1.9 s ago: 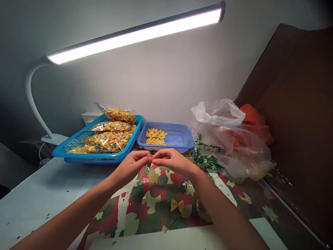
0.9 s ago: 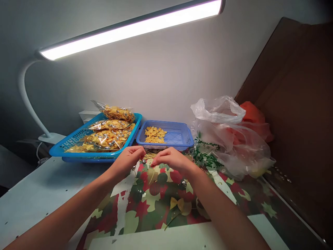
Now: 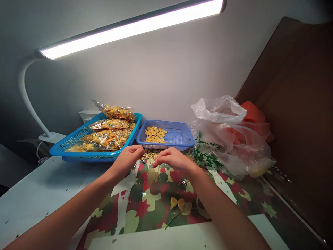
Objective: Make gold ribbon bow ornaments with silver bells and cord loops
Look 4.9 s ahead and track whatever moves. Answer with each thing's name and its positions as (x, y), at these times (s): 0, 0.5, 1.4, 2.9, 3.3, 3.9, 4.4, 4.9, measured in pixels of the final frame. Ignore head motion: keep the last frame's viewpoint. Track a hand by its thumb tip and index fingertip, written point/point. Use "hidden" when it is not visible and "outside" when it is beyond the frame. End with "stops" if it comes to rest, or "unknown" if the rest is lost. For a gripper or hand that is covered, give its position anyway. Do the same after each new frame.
left hand: (143, 153)/(136, 158) (144, 153)/(136, 159) (145, 148)/(137, 157) (145, 150)/(137, 158) (145, 148)/(137, 156) (143, 146)/(132, 154) stops
right hand: (155, 163)/(153, 167) (158, 161)/(156, 168) (149, 175)/(151, 183) (144, 165)/(146, 166) (144, 168)/(147, 169) (148, 171)/(150, 173) (151, 172)/(152, 175) (154, 178)/(157, 180)

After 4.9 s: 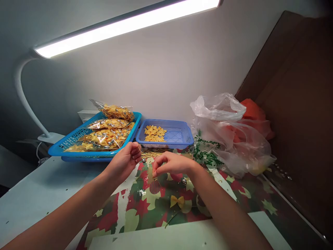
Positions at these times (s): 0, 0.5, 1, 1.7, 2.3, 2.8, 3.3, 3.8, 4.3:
pink thread snips: hidden (204, 184) (204, 184) (204, 184) (202, 183) (201, 181) (202, 181) (187, 197) (186, 197)
thin gold cord with needle: (150, 170) (157, 156) (158, 166) (157, 192) (177, 183) (135, 191) stops
left hand: (140, 146)/(131, 153) (149, 153)/(140, 160) (146, 171)/(134, 179) (153, 187)/(140, 199) (181, 191)/(178, 191) (176, 176)/(171, 189) (173, 175)/(168, 191) (172, 178)/(167, 193) (175, 181)/(167, 197)
right hand: (154, 177)/(156, 178) (166, 169)/(164, 163) (170, 174)/(176, 186) (160, 192)/(164, 208) (178, 193)/(183, 194) (196, 184)/(206, 182) (198, 169)/(201, 178) (187, 181)/(184, 203) (184, 182)/(185, 201)

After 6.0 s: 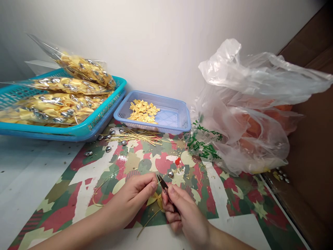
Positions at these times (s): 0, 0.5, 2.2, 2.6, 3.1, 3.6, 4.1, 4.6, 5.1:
gold ribbon bow: (156, 199) (156, 199) (156, 199) (159, 201) (158, 181) (159, 187) (160, 192) (160, 193) (160, 198)
pink thread snips: (169, 192) (176, 188) (193, 177) stops
thin gold cord with needle: (97, 190) (96, 191) (197, 200) (182, 238) (173, 233) (171, 237) (170, 242) stops
left hand: (157, 180)/(144, 198) (157, 178)/(144, 196) outside (154, 204)/(153, 206) (162, 189)/(141, 183) (158, 194)/(158, 182) (159, 199)/(164, 185) (159, 197)/(164, 185) (162, 201)/(167, 194)
right hand: (169, 183)/(168, 201) (179, 176)/(171, 191) (213, 159)/(213, 164) (208, 168)/(205, 169) (178, 185)/(174, 186) (171, 196)/(166, 200) (167, 198)/(164, 207) stops

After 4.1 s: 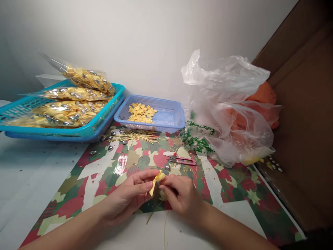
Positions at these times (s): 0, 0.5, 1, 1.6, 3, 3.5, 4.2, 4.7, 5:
gold ribbon bow: (157, 181) (156, 181) (156, 184) (157, 183) (158, 186) (152, 186) stops
thin gold cord with needle: (165, 221) (166, 221) (165, 222) (164, 222) (217, 167) (203, 182) (173, 181) (171, 176) (171, 173)
left hand: (155, 185)/(160, 175) (155, 184)/(160, 175) (158, 186)/(163, 182) (156, 187)/(159, 176) (157, 189)/(163, 181) (154, 167)/(162, 164) (166, 158)/(167, 161) (171, 167)/(170, 170) (168, 164)/(169, 163)
right hand: (163, 186)/(161, 193) (164, 186)/(162, 193) (163, 187)/(161, 194) (164, 185)/(161, 190) (314, 148)/(311, 145) (230, 154)/(231, 152) (175, 169)/(179, 168) (170, 172)/(173, 171) (172, 171)/(173, 169)

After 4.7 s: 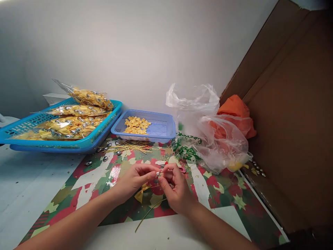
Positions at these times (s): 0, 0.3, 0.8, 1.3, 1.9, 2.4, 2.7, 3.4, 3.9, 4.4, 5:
gold ribbon bow: (142, 192) (142, 192) (142, 192) (142, 192) (143, 189) (154, 175) (155, 178) (156, 181) (156, 182) (155, 181) (158, 183)
thin gold cord with needle: (159, 182) (160, 179) (160, 178) (159, 179) (165, 185) (157, 181) (158, 183) (159, 185) (157, 185) (151, 191) (151, 193)
left hand: (160, 173)/(160, 177) (157, 171)/(159, 171) (160, 178)/(162, 175) (157, 175)/(157, 178) (138, 194)/(134, 195) (155, 178)/(153, 182) (156, 180)/(153, 184) (156, 184)/(151, 188) (149, 186)/(151, 191) (147, 185)/(150, 190) (147, 186)/(154, 192)
right hand: (159, 178)/(162, 177) (161, 177)/(162, 175) (160, 177)/(160, 173) (154, 180)/(153, 177) (163, 173)/(161, 171) (159, 182)/(166, 194) (158, 185)/(164, 196) (157, 188)/(167, 197) (156, 189)/(165, 197) (154, 187)/(158, 197) (153, 190)/(159, 178)

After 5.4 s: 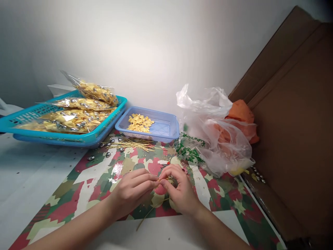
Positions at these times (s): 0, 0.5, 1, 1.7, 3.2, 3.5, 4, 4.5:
gold ribbon bow: (165, 181) (156, 170) (151, 167) (146, 171) (140, 223) (136, 237) (138, 233) (129, 240)
silver bell: hidden (156, 179) (166, 167) (152, 172) hidden hidden (139, 222) (138, 219)
thin gold cord with needle: (159, 186) (190, 165) (188, 153) (187, 155) (148, 181) (149, 183) (142, 196) (140, 199)
left hand: (154, 184)/(162, 189) (151, 169)/(149, 178) (149, 169)/(152, 168) (148, 162)/(154, 164) (125, 233)/(136, 233) (126, 241)/(137, 246) (126, 241)/(138, 235) (133, 241)/(139, 230)
right hand: (159, 178)/(159, 185) (227, 149)/(226, 155) (243, 125)/(244, 126) (227, 138)/(226, 141) (163, 131)/(163, 135) (165, 129)/(164, 132) (160, 164)/(158, 163) (187, 195)/(186, 198)

